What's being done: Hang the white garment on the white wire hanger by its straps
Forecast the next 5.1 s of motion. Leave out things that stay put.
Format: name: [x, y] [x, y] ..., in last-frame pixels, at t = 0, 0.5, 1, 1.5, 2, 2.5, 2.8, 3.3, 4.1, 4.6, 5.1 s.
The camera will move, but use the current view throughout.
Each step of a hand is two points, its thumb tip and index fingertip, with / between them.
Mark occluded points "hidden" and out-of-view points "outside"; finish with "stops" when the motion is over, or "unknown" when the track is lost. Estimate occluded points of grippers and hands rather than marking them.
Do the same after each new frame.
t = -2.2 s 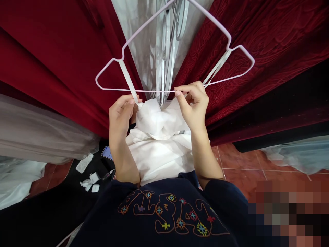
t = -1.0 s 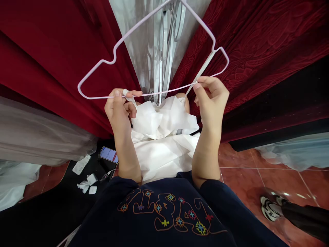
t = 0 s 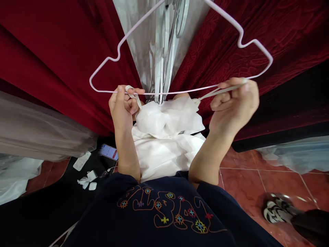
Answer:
left hand: [114, 74]/[129, 95] [80, 91]/[105, 85] [123, 81]/[115, 70] [115, 71]/[107, 45] [119, 65]/[109, 46] [79, 78]/[114, 94] [83, 82]/[108, 97] [96, 81]/[112, 97] [84, 77]/[112, 100] [85, 75]/[113, 100] [90, 74]/[116, 100]
right hand: [246, 85]/[227, 86] [188, 87]/[183, 94] [187, 88]/[183, 95] [186, 89]/[181, 95] [184, 90]/[181, 96] unknown

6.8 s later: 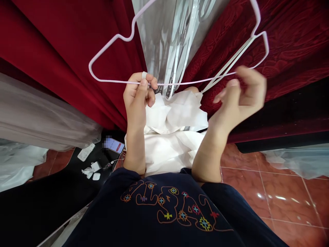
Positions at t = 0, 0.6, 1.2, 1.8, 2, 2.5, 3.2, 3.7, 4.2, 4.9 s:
white wire hanger: [182, 40] [187, 38] [206, 35] [198, 36] [204, 37] [200, 36] [195, 31] [193, 28] [197, 31] [199, 31]
white strappy garment: [172, 133] [176, 133] [180, 134] [173, 133] [171, 133] [171, 136] [175, 134] stops
left hand: [146, 74]/[152, 82] [139, 75]/[145, 79] [147, 72]/[148, 79] [129, 81]/[131, 72] [102, 88]/[103, 82] [141, 65]/[136, 48] [81, 72]/[106, 87] [89, 67]/[102, 87] [94, 69]/[106, 89] [82, 59]/[108, 90]

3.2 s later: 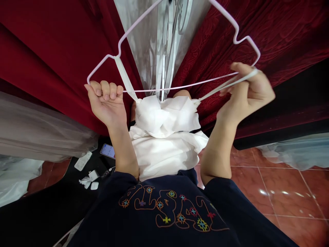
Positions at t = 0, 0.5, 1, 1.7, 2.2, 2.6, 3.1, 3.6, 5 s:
white wire hanger: [176, 44] [174, 41] [178, 44] [178, 45] [180, 48] [184, 48] [180, 47] [165, 46] [183, 43]
white strappy garment: [167, 137] [167, 136] [167, 136] [166, 136] [162, 136] [160, 137] [158, 136] [166, 135] [165, 137]
left hand: [74, 84]/[99, 97] [82, 80]/[95, 97] [86, 81]/[99, 98] [75, 74]/[101, 100] [85, 79]/[107, 96] [138, 92]/[144, 102] [90, 88]/[98, 81] [120, 79]/[136, 99] [131, 98]/[123, 84]
right hand: [236, 81]/[233, 68] [229, 51]/[233, 49] [239, 69]/[246, 64] [209, 81]/[221, 74] [176, 91]/[171, 91] stops

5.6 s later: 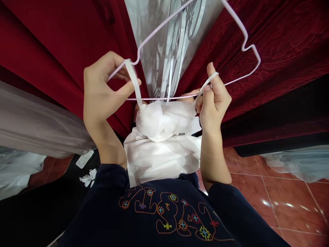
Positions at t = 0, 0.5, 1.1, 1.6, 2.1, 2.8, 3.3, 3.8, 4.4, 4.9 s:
white wire hanger: [187, 49] [189, 45] [184, 46] [186, 47] [191, 48] [181, 51] [186, 51] [179, 50] [180, 50] [186, 50]
white strappy garment: [164, 141] [167, 137] [173, 138] [173, 138] [169, 138] [167, 139] [162, 140] [170, 138] stops
left hand: [138, 82]/[130, 72] [90, 81]/[114, 82] [85, 77]/[112, 88] [88, 78]/[115, 90] [90, 82]/[118, 91] [140, 91]/[150, 94] [116, 87]/[124, 86] [121, 76]/[134, 95] [117, 75]/[134, 97] [125, 78]/[138, 96]
right hand: [206, 86]/[207, 65] [197, 89]/[196, 68] [255, 88]/[273, 70] [237, 63]/[244, 61] [191, 89]/[193, 78] [174, 95]/[167, 93] [173, 95]/[167, 92] [220, 82]/[218, 76] [313, 77]/[299, 70] [196, 96]/[188, 94]

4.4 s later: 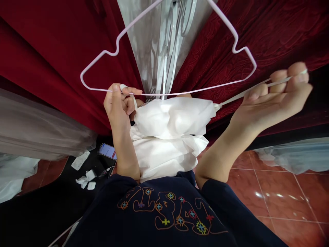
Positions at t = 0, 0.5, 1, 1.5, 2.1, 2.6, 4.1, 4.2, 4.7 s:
white wire hanger: [172, 47] [178, 47] [190, 45] [186, 45] [187, 45] [191, 43] [180, 47] [180, 47] [187, 48]
left hand: [107, 73]/[127, 96] [117, 77]/[132, 95] [96, 87]/[94, 83] [131, 67]/[123, 54] [93, 80]/[119, 92] [92, 82]/[114, 92] [93, 81]/[115, 94] [91, 81]/[115, 93] [92, 82]/[118, 94]
right hand: [301, 74]/[288, 67] [190, 94]/[182, 92] [195, 89]/[186, 90] [194, 92]/[185, 91] [219, 87]/[217, 73] [299, 57]/[290, 56] [199, 86]/[246, 31] [192, 97]/[253, 27] [194, 100]/[189, 90]

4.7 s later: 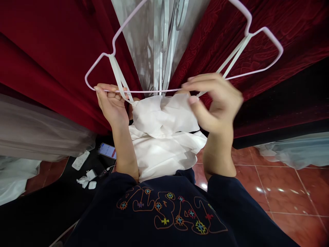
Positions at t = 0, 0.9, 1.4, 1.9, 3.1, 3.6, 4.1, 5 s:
white wire hanger: [181, 44] [174, 46] [163, 45] [160, 42] [177, 45] [175, 44] [177, 43] [170, 41]
white strappy garment: [164, 135] [158, 136] [158, 137] [161, 137] [156, 137] [155, 138] [158, 137] [165, 137]
left hand: [84, 82]/[113, 94] [63, 65]/[103, 60] [105, 82]/[120, 91] [103, 80]/[117, 94] [99, 97]/[99, 90] [111, 73]/[102, 60] [83, 78]/[95, 74] [92, 80]/[103, 89]
right hand: [190, 99]/[184, 88] [161, 91]/[158, 91] [164, 93]/[152, 91] [208, 73]/[206, 72] [183, 88]/[175, 94] [182, 90]/[174, 95] [177, 92]/[169, 94] [263, 70]/[273, 58]

